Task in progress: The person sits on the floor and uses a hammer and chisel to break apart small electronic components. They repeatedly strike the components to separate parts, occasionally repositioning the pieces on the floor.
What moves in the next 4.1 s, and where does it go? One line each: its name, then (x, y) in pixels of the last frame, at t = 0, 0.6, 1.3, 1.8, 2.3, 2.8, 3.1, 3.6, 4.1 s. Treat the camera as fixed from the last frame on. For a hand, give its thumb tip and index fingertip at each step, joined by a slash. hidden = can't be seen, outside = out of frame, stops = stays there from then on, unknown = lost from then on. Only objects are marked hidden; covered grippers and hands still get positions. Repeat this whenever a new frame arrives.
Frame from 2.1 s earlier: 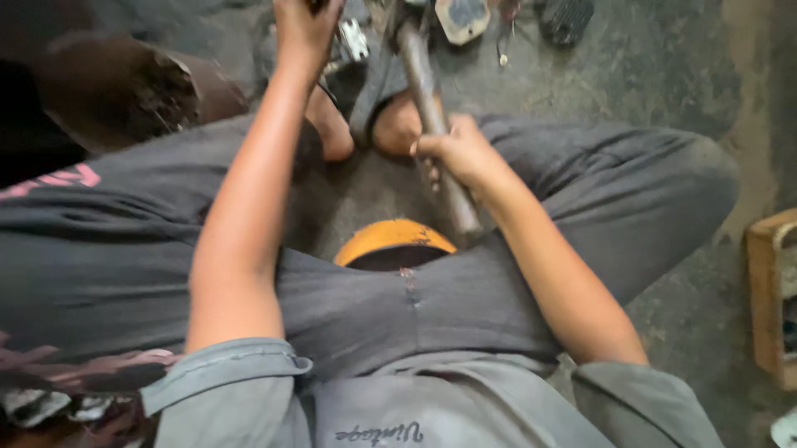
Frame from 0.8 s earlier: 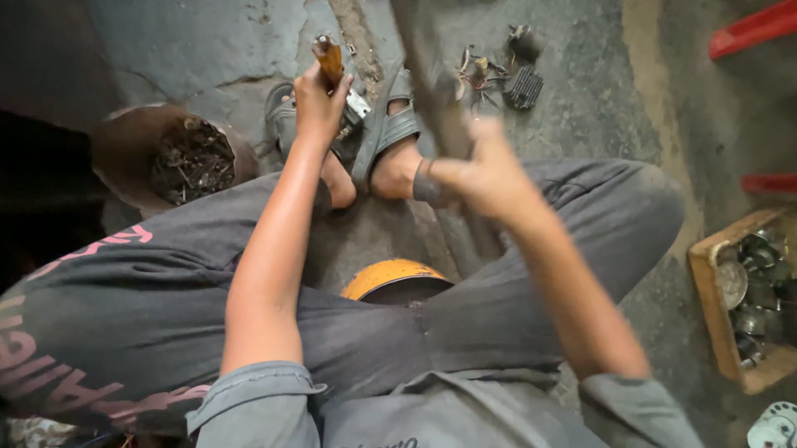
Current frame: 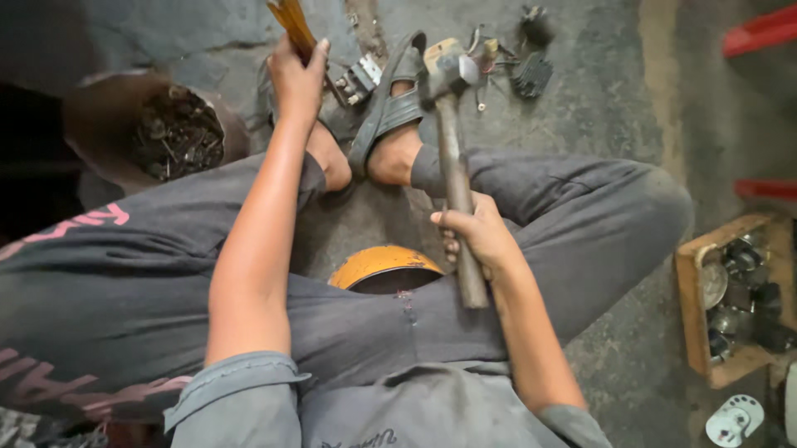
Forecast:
wooden-handled hammer: (455, 156) (434, 164) (433, 165) (429, 166) (410, 54) (486, 111) (462, 128) (461, 85) (545, 84)
amber-handled screwdriver used as a chisel: (308, 50) (323, 56) (326, 53) (329, 51) (333, 63) (325, 55) (337, 52) (337, 57) (358, 64)
left hand: (325, 42)/(311, 46) (344, 50)/(321, 50) unknown
right hand: (434, 216)/(443, 207) (423, 213)/(433, 207) (420, 214)/(430, 207) (418, 217)/(428, 213) (407, 140)/(429, 112) (460, 174)/(471, 158) (442, 180)/(447, 158) (452, 169)/(458, 127) (497, 169)/(521, 169)

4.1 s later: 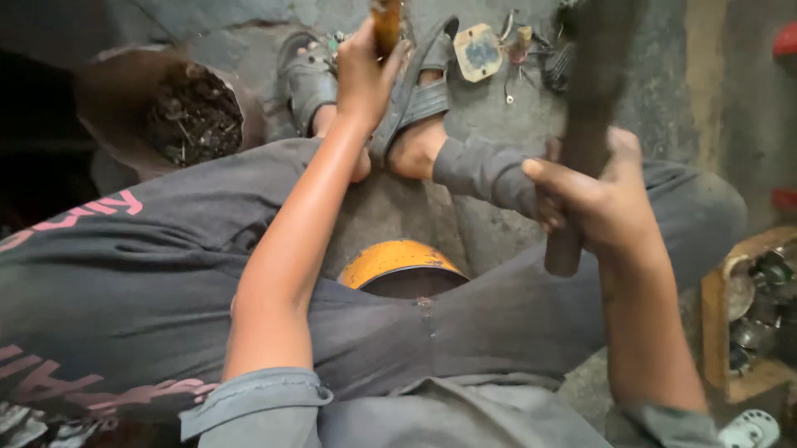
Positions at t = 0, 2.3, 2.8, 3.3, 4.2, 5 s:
wooden-handled hammer: (595, 81) (503, 144) (501, 145) (494, 138) (470, 70) outside
amber-handled screwdriver used as a chisel: (385, 50) hidden hidden (296, 20) (311, 61) (325, 13)
right hand: (534, 171)/(559, 172) (483, 191)/(497, 187) (481, 194)/(494, 188) (480, 196)/(485, 172) (449, 163)/(458, 157) (485, 99)/(520, 48)

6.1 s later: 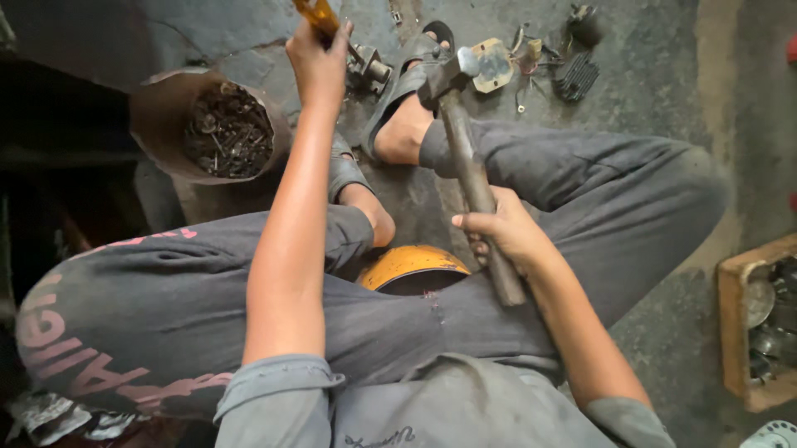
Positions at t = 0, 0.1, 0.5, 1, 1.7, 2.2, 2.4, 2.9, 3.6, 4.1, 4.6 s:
wooden-handled hammer: (467, 159) (467, 166) (586, 14) (506, 125) (463, 125) (494, 78) (578, 112) (427, 196) (399, 242) (422, 224) (447, 220)
amber-handled screwdriver used as a chisel: (334, 35) (334, 34) (352, 35) (317, 63) (312, 3) outside outside (376, 22) (371, 90) (294, 67) (331, 72)
left hand: (347, 22)/(331, 28) (349, 25)/(333, 31) (369, 29)/(355, 21) (328, 41)/(312, 49) outside outside outside outside (390, 39)/(384, 25) (327, 69)/(319, 47) (337, 84)/(321, 67)
right hand: (460, 223)/(469, 210) (455, 224)/(464, 213) (500, 79)/(525, 77) (486, 184)/(498, 173) (456, 158)/(458, 163) (475, 140)/(476, 114) (560, 205)/(534, 165) (411, 194)/(410, 199) (377, 203)/(370, 200) (418, 217)/(401, 224) (443, 227)/(424, 210)

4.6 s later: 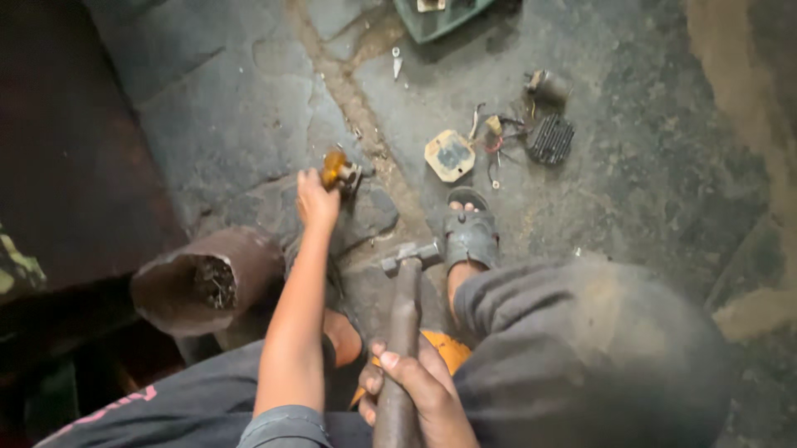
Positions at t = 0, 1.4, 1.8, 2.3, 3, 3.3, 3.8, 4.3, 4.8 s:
wooden-handled hammer: (402, 342) (403, 323) (412, 336) (423, 324) (418, 326) (413, 317) (415, 256) (429, 84) (450, 139)
amber-handled screwdriver used as a chisel: (330, 178) (332, 169) (270, 147) (300, 141) (301, 133) (309, 128) (334, 119) (350, 123) (336, 136)
small metal component with cylindrical stub: (350, 177) (347, 179) (320, 197) stops
left hand: (338, 187)/(320, 177) (333, 173)/(327, 155) (278, 130)/(264, 134) (308, 130)/(292, 132) (303, 120)/(258, 111) (312, 110)/(282, 97) (345, 113)/(316, 96) (359, 117)/(337, 99) (351, 132)/(330, 116)
right hand: (391, 357)/(383, 331) (394, 336)/(384, 327) (405, 351)/(398, 313) (415, 326)/(399, 298) (405, 319)/(399, 309) (395, 326)/(390, 304) (403, 330)/(414, 287) (387, 171)/(417, 135) (434, 235)/(455, 218)

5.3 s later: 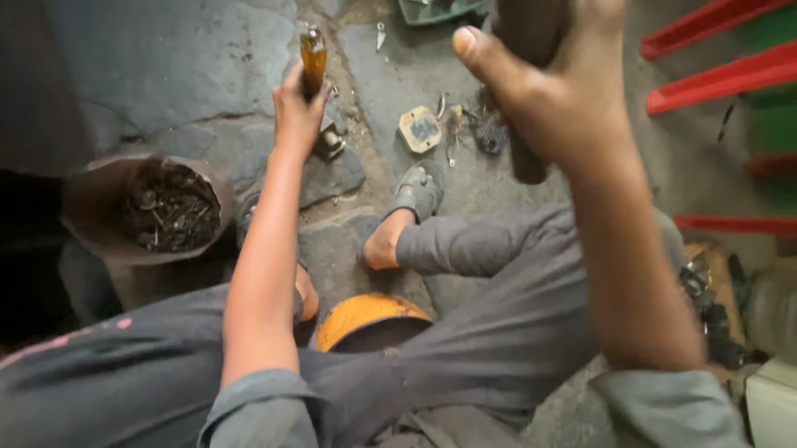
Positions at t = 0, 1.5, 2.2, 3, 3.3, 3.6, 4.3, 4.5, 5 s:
wooden-handled hammer: (529, 37) (408, 134) (403, 138) (404, 156) (402, 160) (402, 161) (398, 171) (397, 173) (395, 179)
amber-handled screwdriver used as a chisel: (313, 85) (275, 162) (233, 92) (278, 146) (268, 130) (256, 63) (261, 68) (258, 86) (253, 75)
small metal component with cylindrical stub: (329, 139) (304, 173) (298, 149) (309, 139) (313, 135) (313, 104) stops
left hand: (328, 87)/(314, 64) (291, 148)/(292, 144) (249, 54)/(237, 63) (300, 125)/(300, 125) (289, 117)/(289, 108) (278, 38)/(269, 49) (275, 51)/(240, 31) (270, 58)/(234, 45) (269, 51)/(255, 52)
right hand: (462, 62)/(489, 60) (383, 166)/(397, 167) (378, 166)/(392, 169) (379, 176)/(393, 180) (377, 176)/(391, 182) (380, 178)/(393, 182) (379, 198)/(395, 202) (379, 202)/(395, 204) (381, 208)/(396, 210)

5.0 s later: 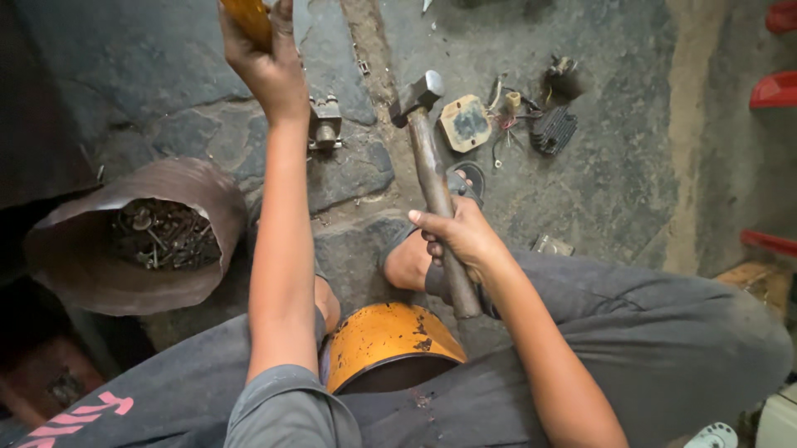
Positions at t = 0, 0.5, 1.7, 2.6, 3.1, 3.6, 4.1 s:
wooden-handled hammer: (433, 180) (426, 182) (422, 185) (486, 80) (481, 134) (421, 207) (404, 203)
amber-handled screwdriver used as a chisel: (264, 40) (263, 54) (282, 46) (314, 56) (305, 72) (285, 86) (304, 85)
left hand: (284, 8)/(266, 7) (280, 15)/(251, 8) (312, 12)/(291, 18) (331, 29)/(324, 38) (320, 46)/(320, 58) (296, 58)/(294, 73) (316, 59)/(313, 68)
right hand: (413, 216)/(430, 218) (403, 217)/(418, 217) (401, 220)/(415, 217) (453, 170)/(495, 149) (458, 239)/(475, 233) (407, 255)/(412, 257) (402, 257)/(404, 250)

